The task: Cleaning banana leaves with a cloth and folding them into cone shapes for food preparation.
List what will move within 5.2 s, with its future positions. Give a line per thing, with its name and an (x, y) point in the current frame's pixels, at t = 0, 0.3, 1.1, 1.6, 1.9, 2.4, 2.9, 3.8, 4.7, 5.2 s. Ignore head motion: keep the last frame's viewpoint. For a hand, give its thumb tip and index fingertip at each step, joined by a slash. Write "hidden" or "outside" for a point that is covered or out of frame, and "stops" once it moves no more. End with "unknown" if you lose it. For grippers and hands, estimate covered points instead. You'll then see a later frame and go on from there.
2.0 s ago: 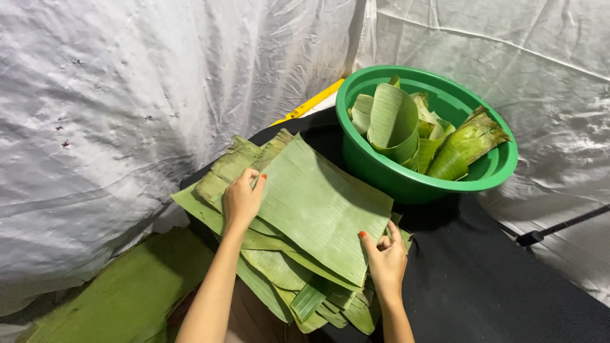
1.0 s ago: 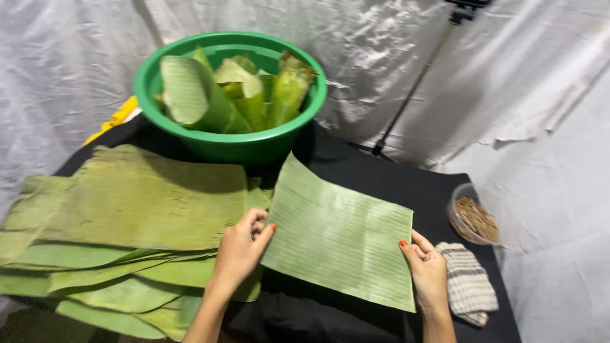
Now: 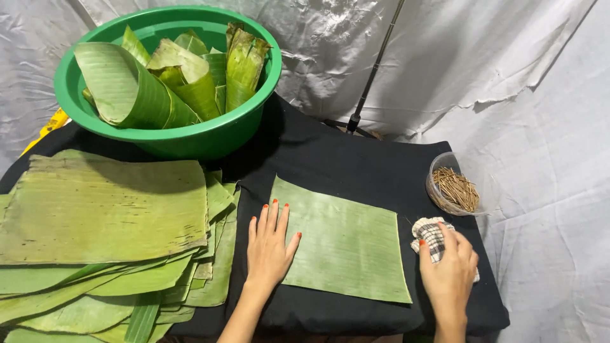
green banana leaf sheet: (338, 245) (338, 243) (346, 233) (324, 237) (356, 242) (364, 245) (325, 239) (355, 244) (327, 238) (325, 239)
white checked cloth: (437, 244) (442, 249) (329, 246) (356, 238) (317, 220) (326, 231) (364, 239) (315, 221) (365, 248) (362, 250)
left hand: (298, 234)/(284, 206) (299, 235)/(281, 206) (284, 233)/(279, 208) (286, 234)/(277, 209) (283, 233)/(277, 210) (284, 234)/(276, 209) (283, 233)/(273, 209) (282, 233)/(274, 207) (287, 231)/(275, 205) (288, 225)/(286, 210)
right hand: (424, 248)/(440, 225) (413, 251)/(432, 226) (306, 259)/(307, 235) (332, 243)/(350, 222) (290, 229)/(297, 204) (300, 236)/(310, 210) (339, 240)/(353, 217) (289, 230)/(300, 203) (339, 256)/(354, 230) (332, 269)/(353, 233)

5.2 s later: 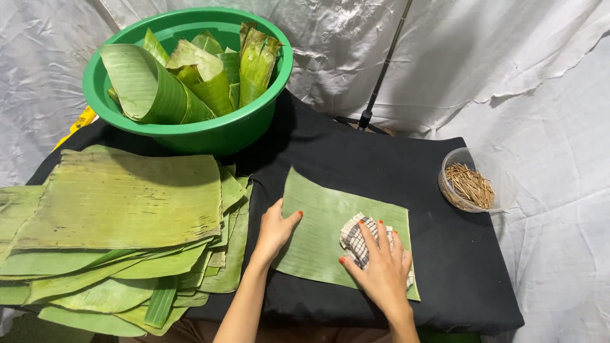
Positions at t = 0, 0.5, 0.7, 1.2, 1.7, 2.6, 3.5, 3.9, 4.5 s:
green banana leaf sheet: (334, 232) (339, 234) (343, 235) (336, 234) (334, 234) (344, 232) (355, 231) (341, 232) (364, 233)
white checked cloth: (370, 243) (388, 236) (411, 233) (450, 253) (450, 253) (433, 239) (317, 223) (386, 207) (327, 208)
left hand: (297, 217)/(295, 203) (295, 218)/(293, 204) (295, 218)/(294, 204) (277, 224)/(281, 208) (272, 214)/(280, 197) (286, 223)/(281, 200) (286, 230)/(280, 204) (286, 224)/(283, 202) (287, 225)/(284, 203)
right hand: (341, 261)/(362, 227) (368, 242)/(383, 222) (397, 241)/(412, 222) (401, 238)/(405, 219) (387, 232)/(384, 223) (421, 250)/(436, 220) (292, 236)/(295, 211) (364, 207)/(371, 189) (304, 215)/(306, 193)

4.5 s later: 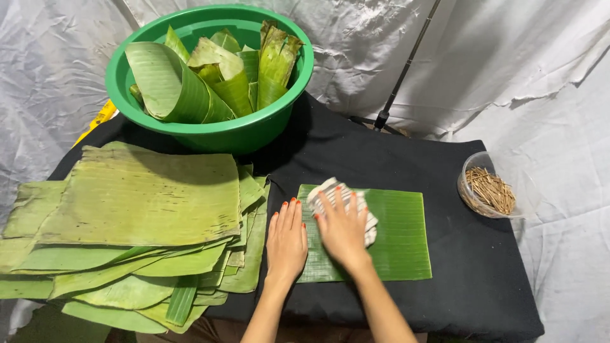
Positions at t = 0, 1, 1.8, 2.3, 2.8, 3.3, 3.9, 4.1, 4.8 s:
green banana leaf sheet: (379, 235) (341, 235) (346, 234) (380, 234) (338, 233) (349, 234) (358, 232) stops
white checked cloth: (342, 210) (369, 208) (378, 210) (342, 235) (371, 236) (380, 218) (407, 235) (459, 243) (477, 267)
right hand: (318, 216)/(320, 194) (343, 211)/(353, 190) (353, 210)/(363, 191) (316, 239)/(322, 215) (347, 238)/(353, 216) (354, 227)/(364, 202) (414, 259)/(409, 232) (453, 261)/(451, 234) (398, 244)/(418, 222)

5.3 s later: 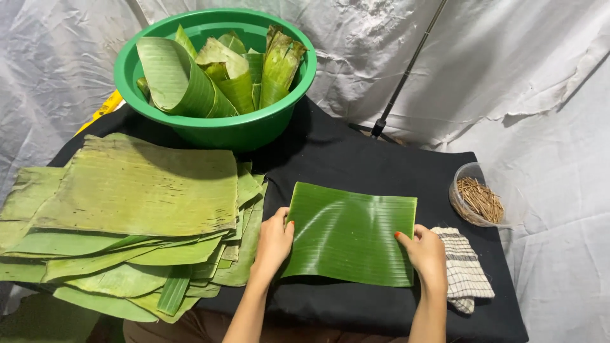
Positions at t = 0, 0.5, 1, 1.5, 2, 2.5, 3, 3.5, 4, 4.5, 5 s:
green banana leaf sheet: (351, 235) (349, 209) (343, 222) (343, 224) (337, 217) (331, 224) (330, 226) (335, 212) (343, 209) (339, 207) (345, 213)
left hand: (289, 224)/(291, 214) (263, 226)/(279, 218) (280, 237)/(292, 228) (294, 244)/(295, 237) (307, 206)/(313, 193) (309, 220)/(309, 223) (315, 231)/(314, 202) (304, 224)/(306, 226) (323, 210)/(322, 202) (319, 206)/(320, 203) (323, 227)/(324, 216)
right hand: (400, 239)/(403, 237) (420, 233)/(422, 231) (430, 234)/(413, 223) (409, 238)/(408, 225) (378, 267)/(371, 246) (348, 274)/(333, 257) (336, 275)/(343, 227) (342, 250)/(361, 201) (342, 239)/(358, 204) (340, 240)/(361, 207) (341, 251)/(349, 218)

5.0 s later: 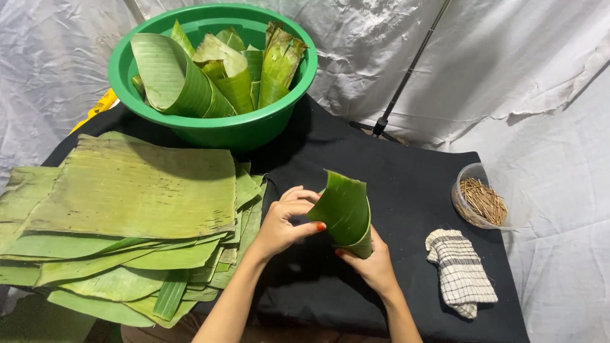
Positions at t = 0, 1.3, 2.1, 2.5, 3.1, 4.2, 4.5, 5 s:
green banana leaf sheet: (345, 216) (331, 217) (329, 213) (331, 212) (341, 215) (330, 208) (324, 214) (325, 217)
left hand: (322, 231)/(324, 220) (313, 205)/(306, 214) (314, 203)/(320, 209) (316, 205)/(305, 229) (326, 238)/(328, 227) (333, 241)/(328, 230) (330, 238)/(332, 229) (335, 250)/(337, 232)
right hand: (341, 255)/(349, 221) (365, 239)/(364, 215) (354, 243)/(358, 216) (357, 242)/(360, 217) (356, 245)/(365, 218) (339, 254)/(344, 237) (338, 252)/(347, 234) (344, 252)/(349, 237)

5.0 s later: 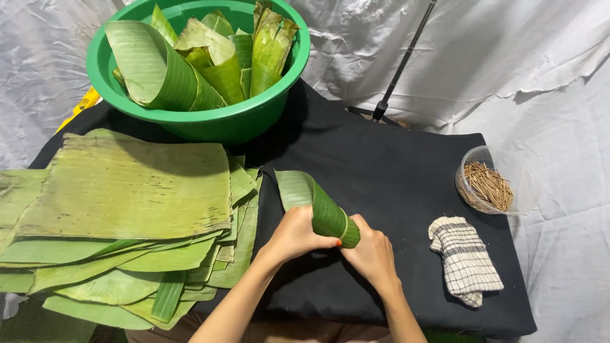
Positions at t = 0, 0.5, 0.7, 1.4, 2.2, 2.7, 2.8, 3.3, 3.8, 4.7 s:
green banana leaf sheet: (322, 210) (324, 207) (339, 207) (448, 210) (462, 177) (456, 174) stops
left hand: (333, 244)/(335, 225) (336, 234)/(337, 223) (351, 232)/(352, 223) (457, 234)/(457, 223) (483, 200)/(470, 184) (470, 195)/(459, 181) (470, 195)/(460, 182) (468, 192)/(459, 179) (467, 188)/(456, 175) (472, 190)/(460, 177)
right hand: (343, 244)/(349, 228) (358, 250)/(366, 218) (389, 247)/(393, 226) (490, 257)/(495, 239) (535, 206)/(524, 197) (517, 197)/(511, 188) (506, 199)/(496, 192) (506, 202)/(498, 192) (488, 196)/(487, 197) (487, 192)/(494, 194)

